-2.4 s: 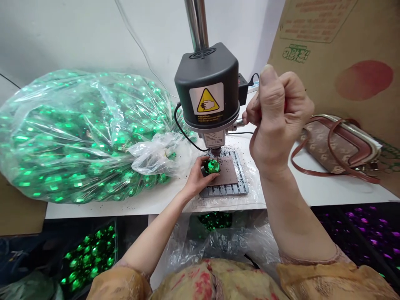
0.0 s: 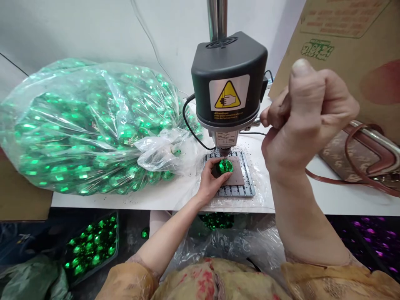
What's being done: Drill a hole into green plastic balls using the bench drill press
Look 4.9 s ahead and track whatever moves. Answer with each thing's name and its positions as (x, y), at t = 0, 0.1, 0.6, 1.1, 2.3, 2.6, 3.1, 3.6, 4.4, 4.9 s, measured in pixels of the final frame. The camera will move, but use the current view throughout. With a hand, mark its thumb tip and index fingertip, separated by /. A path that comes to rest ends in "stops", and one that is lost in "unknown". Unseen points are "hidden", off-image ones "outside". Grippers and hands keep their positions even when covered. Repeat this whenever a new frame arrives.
green faceted plastic ball: hidden hidden hidden (190, 150) (224, 167) (226, 167) (227, 167) (226, 167) hidden hidden
left hand: (232, 171)/(222, 159) (229, 174)/(221, 164) (207, 201)/(214, 195) (193, 152)/(192, 148) (231, 173)/(223, 159) (232, 171)/(223, 159) (231, 171)/(223, 160) (232, 171)/(224, 160) (217, 231)/(222, 224) (191, 145)/(192, 145)
right hand: (299, 66)/(288, 115) (298, 59)/(293, 108) (303, 61)/(289, 107) (304, 60)/(293, 106) (307, 65)/(292, 109) (307, 68)/(290, 112) (293, 126)/(288, 156) (282, 146)/(283, 164) (303, 74)/(292, 116) (307, 75)/(293, 115)

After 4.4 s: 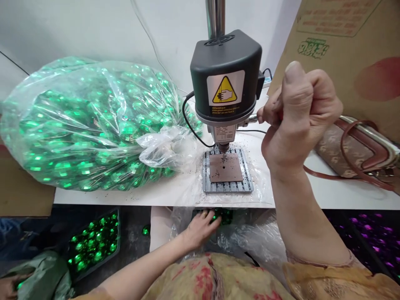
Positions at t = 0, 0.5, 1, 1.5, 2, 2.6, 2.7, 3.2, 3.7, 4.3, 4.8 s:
green faceted plastic ball: hidden hidden hidden (211, 166) (220, 160) (225, 163) (225, 163) (225, 163) (225, 163) (225, 164) hidden
left hand: (217, 226)/(222, 219) (191, 142)/(192, 142) unknown
right hand: (295, 70)/(286, 110) (298, 71)/(286, 109) (298, 74)/(286, 111) (301, 76)/(286, 113) (297, 80)/(285, 113) (295, 93)/(283, 126) (295, 99)/(284, 132) (281, 123)/(283, 150) (275, 132)/(280, 155) (288, 90)/(285, 128) (296, 71)/(286, 110)

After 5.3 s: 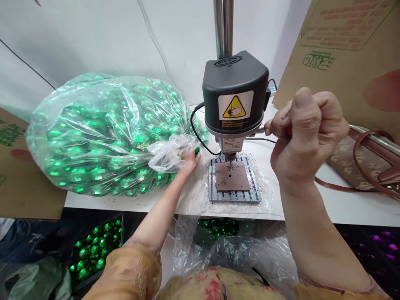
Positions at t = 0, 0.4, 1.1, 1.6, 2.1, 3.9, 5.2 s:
green faceted plastic ball: (196, 152) (219, 170) (231, 172) (231, 172) (231, 172) hidden hidden
left hand: (202, 150)/(199, 147) (222, 173)/(216, 165) (237, 176)/(229, 165) stops
right hand: (306, 93)/(292, 123) (306, 95)/(294, 125) (304, 102)/(292, 130) (292, 129)/(293, 157) (283, 144)/(290, 166) (302, 93)/(292, 124) (298, 104)/(293, 134)

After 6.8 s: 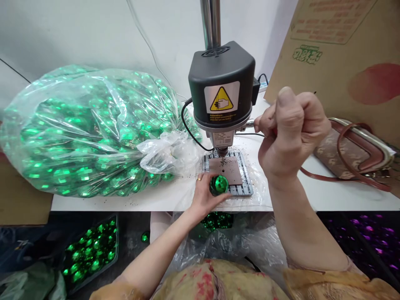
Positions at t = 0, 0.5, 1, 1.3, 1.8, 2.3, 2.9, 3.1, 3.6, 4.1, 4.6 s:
green faceted plastic ball: hidden hidden hidden (206, 162) (215, 162) (220, 163) (224, 166) (225, 167) (225, 167) (225, 166) (220, 186)
right hand: (284, 91)/(279, 125) (286, 96)/(279, 129) (285, 102)/(273, 129) (288, 101)/(279, 128) (287, 103)/(279, 129) (287, 103)/(279, 129) (285, 106)/(281, 131) (285, 115)/(280, 143) (271, 136)/(278, 157) (265, 147)/(273, 165) (280, 77)/(283, 115)

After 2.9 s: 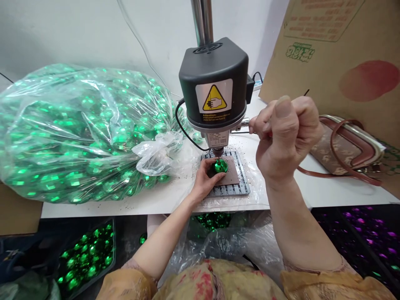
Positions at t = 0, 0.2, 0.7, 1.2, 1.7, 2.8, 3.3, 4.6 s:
green faceted plastic ball: (221, 167) (221, 167) (221, 167) (221, 166) (217, 187) hidden hidden hidden
left hand: (226, 173)/(216, 162) (226, 173)/(216, 162) (227, 173)/(217, 161) (227, 173)/(217, 161) (227, 194)/(220, 183) unknown
right hand: (280, 105)/(276, 131) (280, 114)/(276, 143) (267, 136)/(274, 157) (261, 148)/(269, 165) (275, 75)/(278, 115) (282, 81)/(273, 117) (283, 86)/(274, 119) (281, 48)/(276, 96)

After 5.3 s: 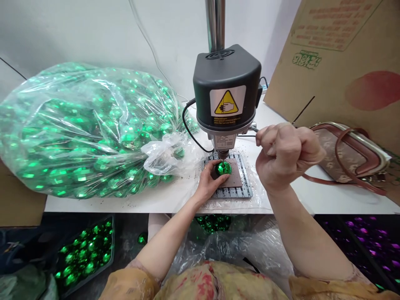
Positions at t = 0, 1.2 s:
green faceted plastic ball: (224, 169) (217, 229)
left hand: (229, 174)/(222, 162) (228, 245)/(225, 227)
right hand: (280, 127)/(283, 155) (289, 83)/(284, 119)

